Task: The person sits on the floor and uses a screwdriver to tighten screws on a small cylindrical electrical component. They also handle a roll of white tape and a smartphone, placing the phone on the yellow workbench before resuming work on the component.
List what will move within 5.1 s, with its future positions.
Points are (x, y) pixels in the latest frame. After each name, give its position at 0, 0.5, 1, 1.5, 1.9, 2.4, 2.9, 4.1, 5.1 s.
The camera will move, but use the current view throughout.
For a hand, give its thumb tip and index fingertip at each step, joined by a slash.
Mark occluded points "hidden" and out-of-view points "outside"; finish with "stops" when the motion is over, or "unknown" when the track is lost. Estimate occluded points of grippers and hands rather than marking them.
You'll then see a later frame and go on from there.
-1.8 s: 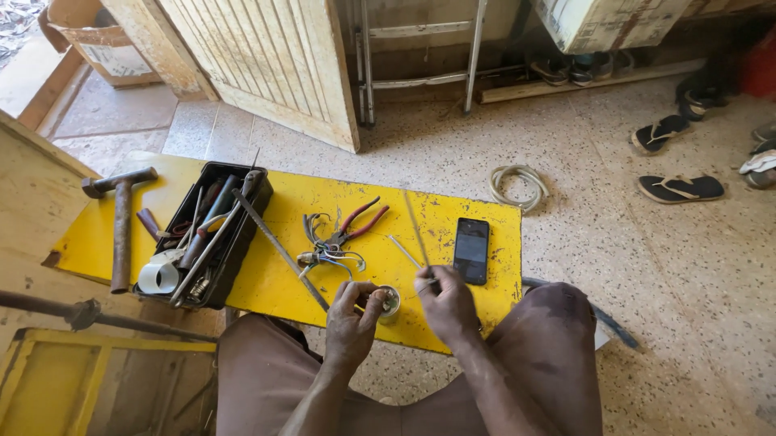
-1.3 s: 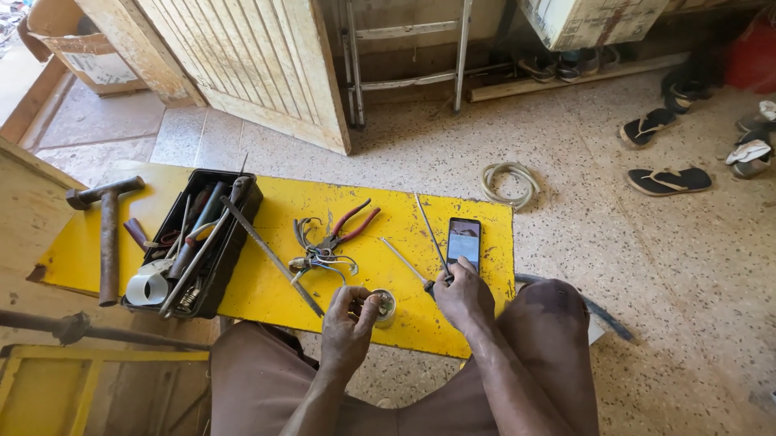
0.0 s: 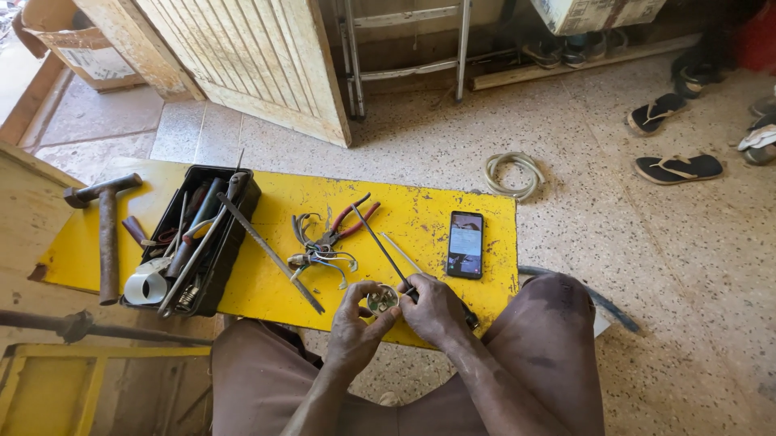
black smartphone: (466, 245) (466, 245) (466, 245) (466, 245) (466, 245) (466, 245) (462, 242) (374, 280) (291, 287)
long black-handled screwdriver: (398, 269) (392, 271) (391, 280) (384, 290) (343, 256) stops
left hand: (398, 308)/(383, 295) (397, 305)/(375, 296) (401, 309)/(379, 299) (385, 298)/(367, 283) (385, 299)/(366, 285) (386, 298)/(368, 285) (384, 298)/(365, 279) (364, 295)/(367, 269) (278, 296)/(291, 280)
right hand: (403, 298)/(401, 296) (397, 300)/(400, 296) (402, 299)/(402, 288) (389, 303)/(399, 289) (417, 280)/(416, 276) (439, 258)/(490, 245) (442, 263)/(487, 249) (372, 317)/(401, 254) (359, 339)/(388, 254)

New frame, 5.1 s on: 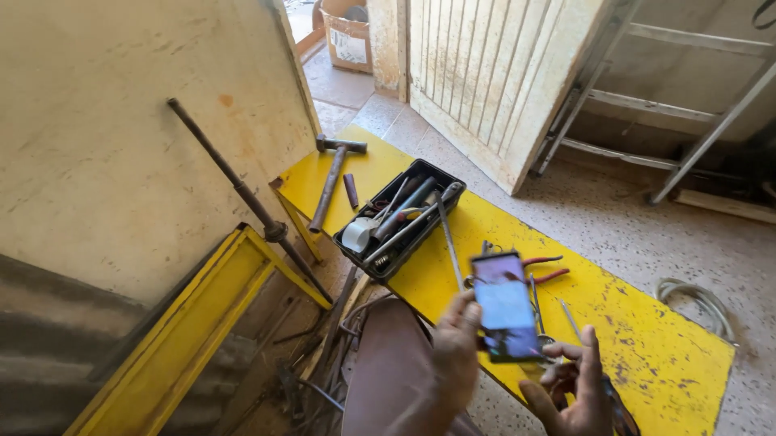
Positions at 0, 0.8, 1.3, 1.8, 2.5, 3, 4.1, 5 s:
black smartphone: (506, 306) (351, 190) (363, 177) (356, 188) stops
long black-handled screwdriver: (538, 312) (538, 312) (538, 312) (538, 312) (538, 312) (538, 312) (553, 356) (609, 337)
small cylindrical electrical component: (547, 350) (547, 350) (547, 350) (547, 350) (547, 350) (536, 355) (526, 342) (520, 342)
left hand: (477, 305)/(490, 297) (336, 180)/(341, 180) (370, 185)/(349, 173) (346, 165)/(345, 144) (517, 369)/(518, 325) (546, 378)/(540, 337) (536, 364)/(522, 330) (540, 357)/(512, 327)

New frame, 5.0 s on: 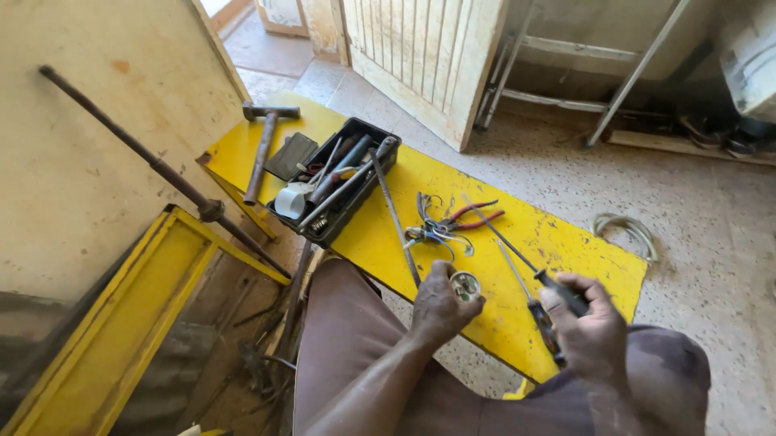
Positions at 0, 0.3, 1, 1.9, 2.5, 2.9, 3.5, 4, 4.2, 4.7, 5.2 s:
long black-handled screwdriver: (535, 269) (606, 292) (598, 323) (588, 320) (580, 320) (596, 324) (596, 327) (584, 327) (573, 323) (589, 329) (586, 326)
left hand: (481, 299)/(455, 275) (484, 301)/(463, 266) (484, 316)/(481, 286) (475, 314)/(480, 288) (475, 314)/(480, 289) (477, 313)/(481, 288) (475, 320)/(483, 290) (477, 320)/(482, 290) (480, 316)/(479, 287) (484, 311)/(476, 282) (485, 309)/(474, 278)
right hand: (547, 293)/(555, 281) (661, 291)/(661, 289) (661, 309)/(662, 307) (652, 277)/(635, 311) (655, 283)/(634, 312) (687, 294)/(655, 313) (681, 291)/(654, 316) (655, 294)/(637, 319) (647, 295)/(629, 319) (668, 305)/(647, 325) (665, 304)/(644, 324)

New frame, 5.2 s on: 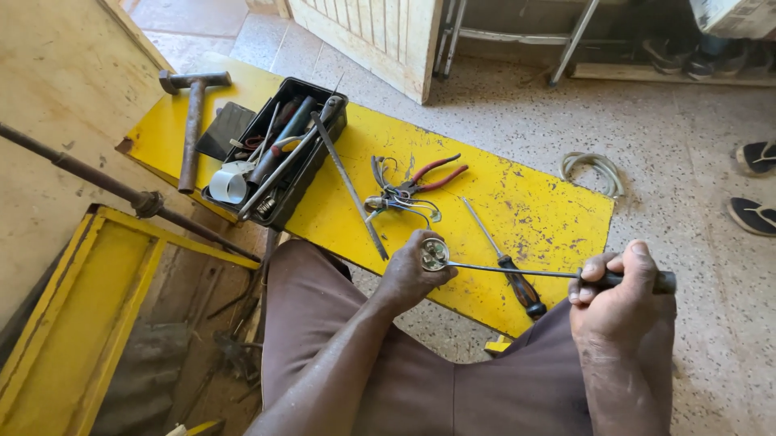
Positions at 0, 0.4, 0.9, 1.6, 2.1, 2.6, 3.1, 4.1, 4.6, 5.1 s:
long black-handled screwdriver: (559, 274) (547, 276) (547, 276) (555, 278) (548, 270) (543, 275) (573, 280) (556, 276) (570, 295) (545, 276)
right hand: (636, 249)/(614, 271) (622, 242)/(603, 268) (625, 245)/(604, 269) (631, 253)/(608, 278) (621, 232)/(605, 256) (615, 246)/(598, 270) (663, 258)/(629, 279) (630, 260)/(605, 284) (640, 273)/(609, 297) (611, 266)/(587, 288)

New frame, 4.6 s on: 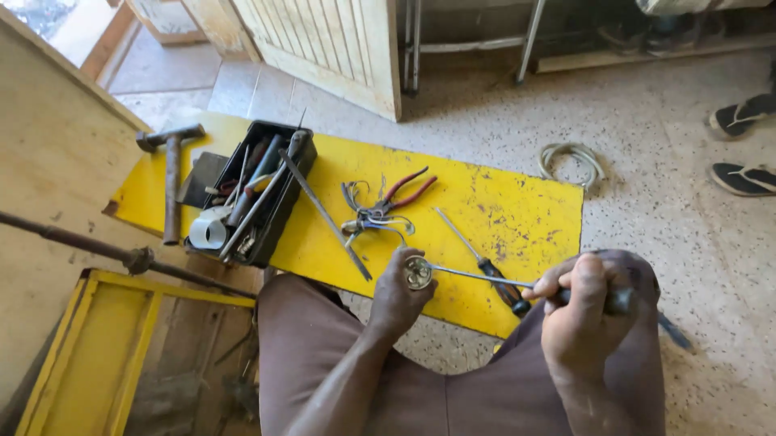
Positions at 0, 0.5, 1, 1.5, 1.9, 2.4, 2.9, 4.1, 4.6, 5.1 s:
long black-handled screwdriver: (529, 285) (504, 269) (537, 276) (531, 266) (527, 278) (537, 277) (531, 276) (528, 270) (461, 242) (419, 248)
small cylindrical electrical component: (417, 272) (410, 261) (418, 277) (416, 277) (417, 272) (419, 276) (419, 272) (414, 272) (408, 259) (397, 252)
left hand: (433, 278)/(421, 253) (431, 272)/(412, 246) (431, 289)/(429, 257) (430, 292)/(431, 260) (435, 288)/(430, 257) (434, 289)/(431, 257) (436, 286)/(429, 256) (434, 286)/(427, 256) (436, 266)/(412, 244) (423, 256)/(401, 245)
right hand: (588, 255)/(565, 281) (565, 252)/(547, 275) (599, 243)/(573, 275) (597, 231)/(576, 263) (598, 257)/(576, 286) (612, 256)/(589, 284) (606, 259)/(581, 285) (616, 243)/(582, 263) (459, 297)/(455, 262) (443, 302)/(440, 279)

